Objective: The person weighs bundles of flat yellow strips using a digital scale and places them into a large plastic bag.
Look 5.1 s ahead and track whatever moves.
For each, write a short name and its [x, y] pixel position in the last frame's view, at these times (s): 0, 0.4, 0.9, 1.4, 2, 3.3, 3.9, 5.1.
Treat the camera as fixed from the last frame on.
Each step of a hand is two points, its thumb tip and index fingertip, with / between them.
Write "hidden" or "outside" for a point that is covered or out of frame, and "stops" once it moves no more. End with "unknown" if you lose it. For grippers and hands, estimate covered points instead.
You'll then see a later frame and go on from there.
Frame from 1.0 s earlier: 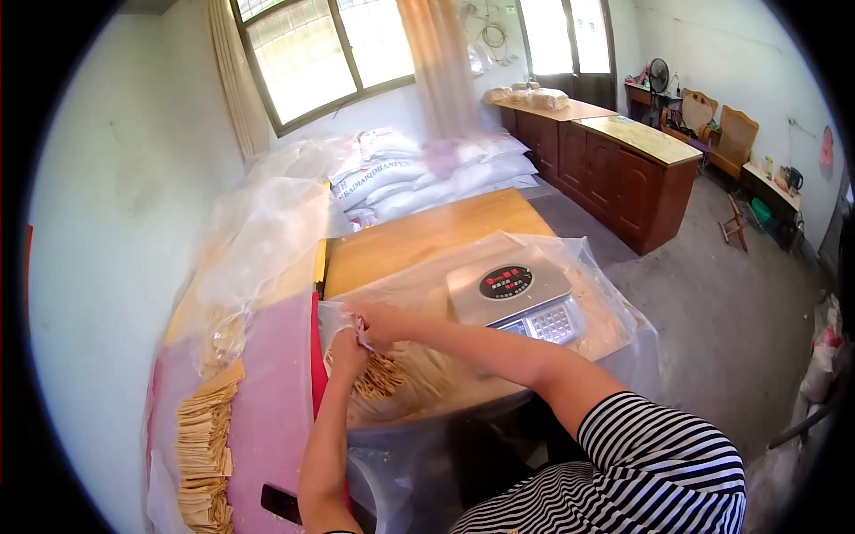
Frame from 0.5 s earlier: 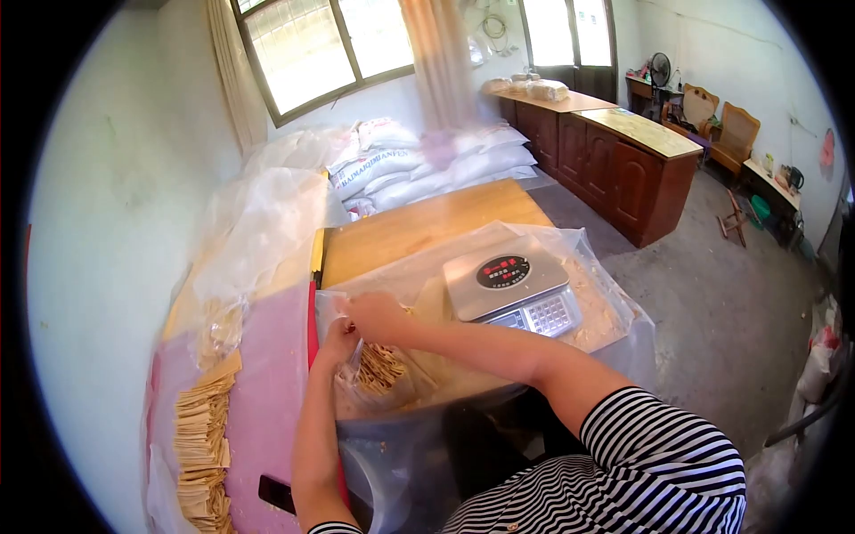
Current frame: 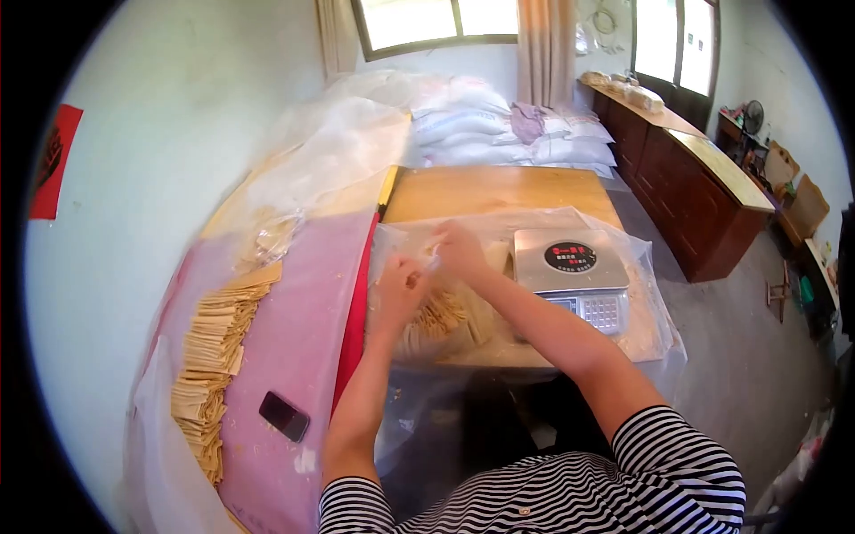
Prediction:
clear plastic bag of yellow strips: [438, 315] [443, 313] [440, 320] [441, 320] [443, 322] [441, 306] [436, 346] [436, 315]
left hand: [425, 273]/[421, 273] [422, 285]/[416, 279] [419, 267]/[431, 265] [428, 275]/[437, 265] [427, 280]/[434, 270] [382, 317]/[372, 306] [391, 345]/[415, 333] [405, 323]/[386, 310]
right hand: [435, 248]/[436, 235] [433, 254]/[436, 247] [439, 261]/[437, 265] [444, 262]/[438, 270] [434, 287]/[430, 285] [471, 253]/[466, 240] [472, 311]/[460, 309] [460, 332]/[476, 299]

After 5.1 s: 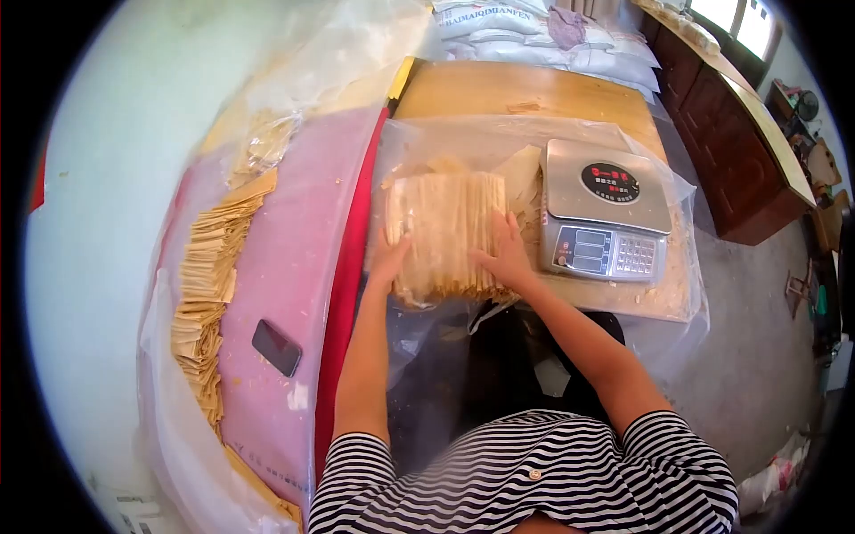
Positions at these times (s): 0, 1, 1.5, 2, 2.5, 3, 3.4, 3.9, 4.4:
clear plastic bag of yellow strips: [446, 234] [461, 234] [463, 234] [471, 240] [594, 393] [650, 479] [661, 454] [646, 455] [659, 474]
left hand: [410, 240]/[390, 222] [460, 312]/[434, 297] [478, 318]/[472, 312] [456, 240]/[459, 247] [463, 294]/[499, 243] [609, 459]/[644, 429] [636, 439]/[664, 403] [629, 446]/[635, 430] [637, 451]/[628, 445]
right hand: [475, 255]/[497, 217] [506, 280]/[510, 276] [515, 297]/[510, 297] [486, 246]/[472, 245] [646, 270]/[614, 246] [638, 469]/[642, 449] [631, 438]/[641, 425] [648, 416]/[659, 406] [657, 446]/[663, 432]

